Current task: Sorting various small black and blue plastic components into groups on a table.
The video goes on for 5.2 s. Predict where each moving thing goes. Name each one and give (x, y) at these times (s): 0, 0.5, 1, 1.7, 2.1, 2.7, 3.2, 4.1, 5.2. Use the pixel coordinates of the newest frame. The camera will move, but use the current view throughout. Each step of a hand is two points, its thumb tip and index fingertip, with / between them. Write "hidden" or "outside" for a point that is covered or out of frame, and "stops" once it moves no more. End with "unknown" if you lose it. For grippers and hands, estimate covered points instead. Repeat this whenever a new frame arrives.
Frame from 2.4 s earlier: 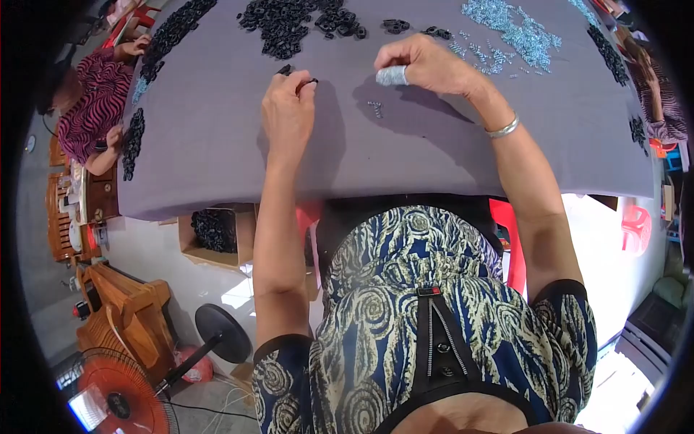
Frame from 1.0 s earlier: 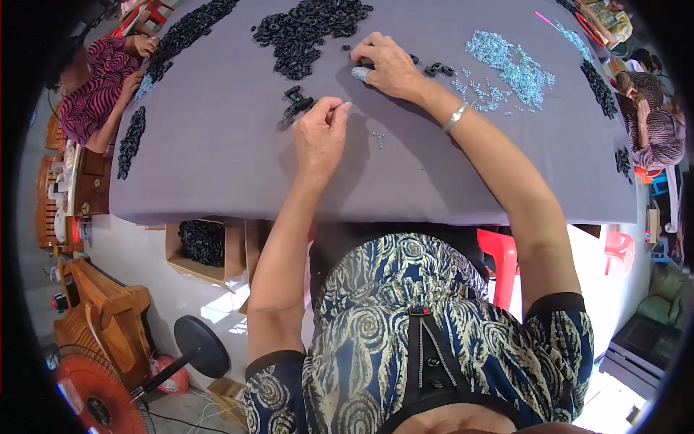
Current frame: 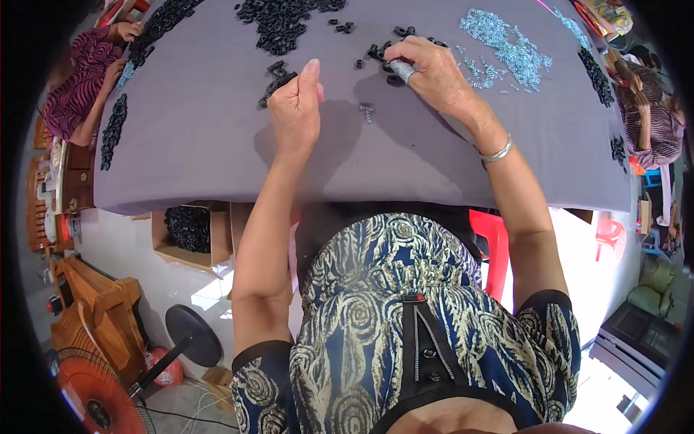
black oval plastic piece: (395, 80) (394, 80) (377, 84) (329, 70) (326, 75) (323, 81) stops
left hand: (315, 63)/(319, 98) (318, 64)/(326, 102) (374, 97)/(371, 77) (331, 73)/(331, 63) (326, 79)/(327, 70) (320, 82)/(323, 73) (321, 84)/(325, 77) stops
right hand: (403, 64)/(392, 54) (411, 84)/(396, 73) (385, 87)/(384, 77) (387, 106)/(363, 98) (373, 112)/(346, 102) (367, 106)/(362, 92) (375, 90)/(373, 83) stops

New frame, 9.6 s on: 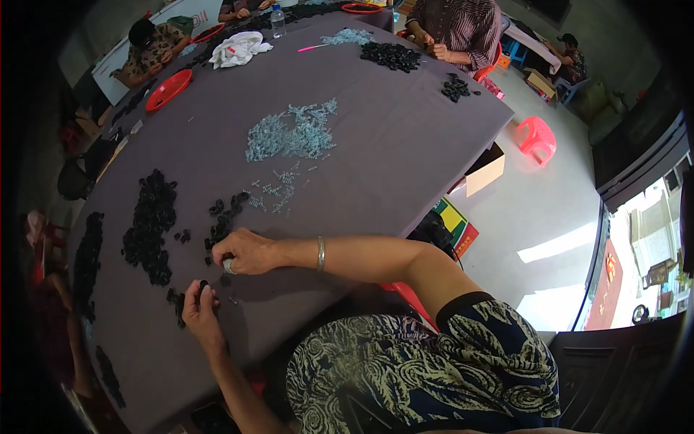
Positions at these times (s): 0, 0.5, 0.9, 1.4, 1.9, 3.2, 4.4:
black oval plastic piece: (204, 284) (214, 272) (221, 272) (213, 273) (195, 269) (205, 271) (203, 269)
left hand: (204, 287)/(200, 277) (217, 275)/(214, 266) (224, 276)/(219, 267) (215, 274)/(210, 265) (197, 275)/(193, 265) (206, 276)/(204, 266) (206, 274)/(203, 265)
right hand: (231, 265)/(223, 265) (226, 255)/(219, 258) (225, 265)/(219, 263) (237, 265)/(208, 269) (239, 281)/(226, 282) (250, 276)/(244, 274) (243, 244)/(229, 248)

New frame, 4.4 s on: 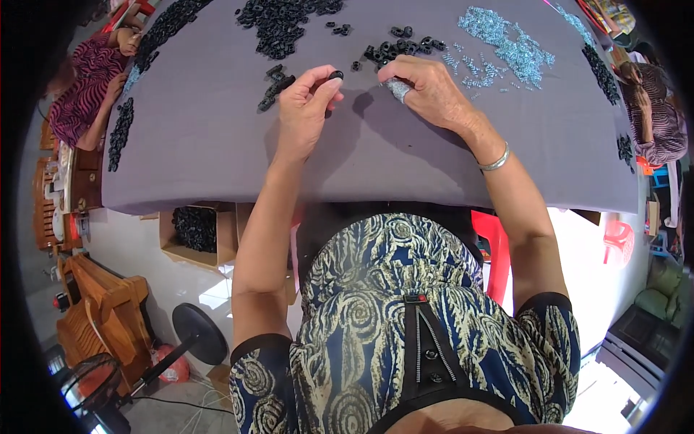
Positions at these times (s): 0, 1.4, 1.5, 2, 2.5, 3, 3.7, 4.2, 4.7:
black oval plastic piece: (336, 75) (341, 76) (342, 76) (344, 77) (351, 81) (349, 82) (346, 84) (345, 78) (346, 74)
small black plastic plunger: (356, 66) hidden hidden (351, 72) (356, 76) (353, 79) (348, 81) (348, 76) (349, 71)
left hand: (337, 81)/(338, 72) (344, 81)/(345, 69) (344, 80)/(344, 68) (345, 84)/(345, 71) (352, 87)/(354, 75) (351, 87)/(353, 76) (349, 88)/(351, 78) (345, 82)/(349, 72) (345, 82)/(345, 69)
right hand: (402, 84)/(387, 76) (368, 64)/(361, 59) (367, 64)/(361, 59) (365, 67)/(354, 69) (363, 72)/(358, 74) (361, 75)/(357, 78) (360, 77)/(355, 74) (355, 69)/(347, 69) (349, 58)/(355, 89)

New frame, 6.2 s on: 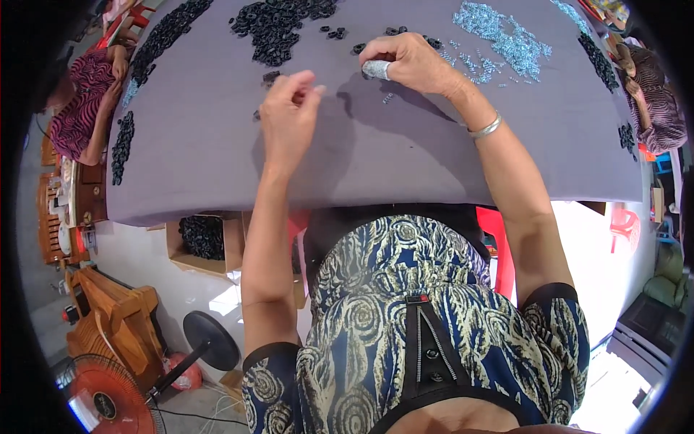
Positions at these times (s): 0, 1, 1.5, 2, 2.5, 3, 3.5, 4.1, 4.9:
black oval plastic piece: (369, 67) (343, 81) (351, 85) (357, 88) (356, 88) (339, 81) (335, 79) (340, 81) (346, 84)
tiny metal spring: (387, 99) (384, 100) (368, 75) (361, 77) hidden hidden hidden hidden hidden
left hand: (318, 89)/(310, 79) (344, 86)/(345, 76) (352, 90)/(353, 79) (359, 94)/(358, 80) (358, 92)/(358, 80) (339, 87)/(339, 76) (335, 84)/(335, 74) unknown
right hand: (373, 71)/(370, 68) (399, 101)/(389, 94) (377, 82)/(369, 74) (368, 82)/(364, 75) (370, 88)/(367, 80) (399, 67)/(391, 56) (431, 49)/(427, 46) (415, 53)/(403, 41) (400, 62)/(393, 56)

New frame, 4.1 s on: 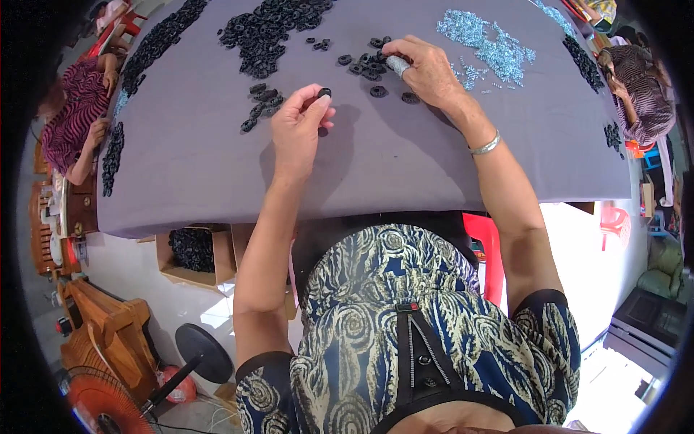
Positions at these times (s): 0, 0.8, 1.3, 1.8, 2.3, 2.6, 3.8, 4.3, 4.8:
black oval plastic piece: (324, 93) (331, 95) (342, 97) (345, 100) (349, 106) (348, 109) (349, 106) (348, 100) (361, 110)
small black plastic plunger: hidden hidden (354, 85) (350, 96) (352, 102) (352, 106) hidden (352, 95) hidden
right hand: (398, 63)/(386, 51) (383, 72)/(376, 66) (369, 84)/(354, 81) (362, 94)/(351, 93) (359, 100)/(357, 98) (359, 104)/(356, 97) (359, 100)/(348, 86) (363, 83)/(354, 76) (357, 93)/(368, 112)

